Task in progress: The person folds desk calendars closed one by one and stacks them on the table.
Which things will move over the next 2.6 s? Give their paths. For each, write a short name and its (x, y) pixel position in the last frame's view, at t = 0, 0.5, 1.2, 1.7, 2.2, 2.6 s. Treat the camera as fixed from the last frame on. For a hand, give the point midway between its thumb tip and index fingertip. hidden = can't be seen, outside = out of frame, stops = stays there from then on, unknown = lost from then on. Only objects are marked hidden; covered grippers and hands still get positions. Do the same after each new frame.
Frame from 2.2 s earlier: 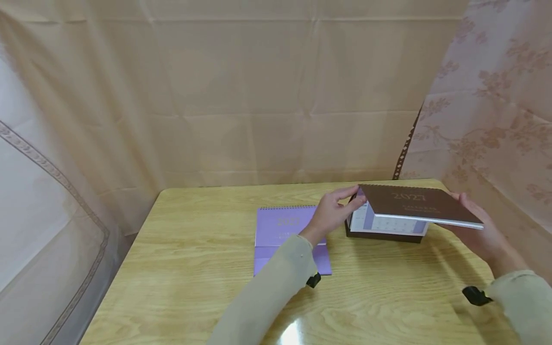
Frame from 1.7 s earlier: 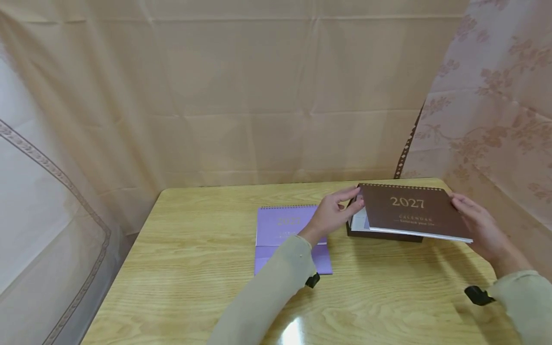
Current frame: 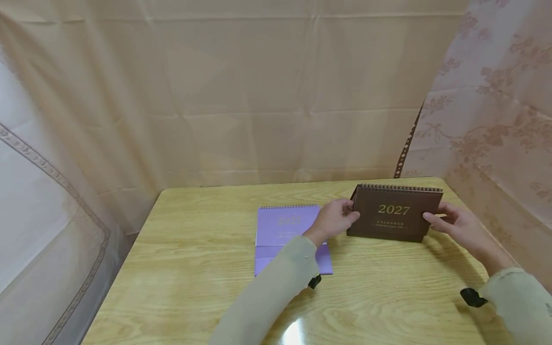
left hand: (358, 210) (355, 223) (352, 232) (353, 228) stops
right hand: (425, 214) (420, 222) (423, 225) stops

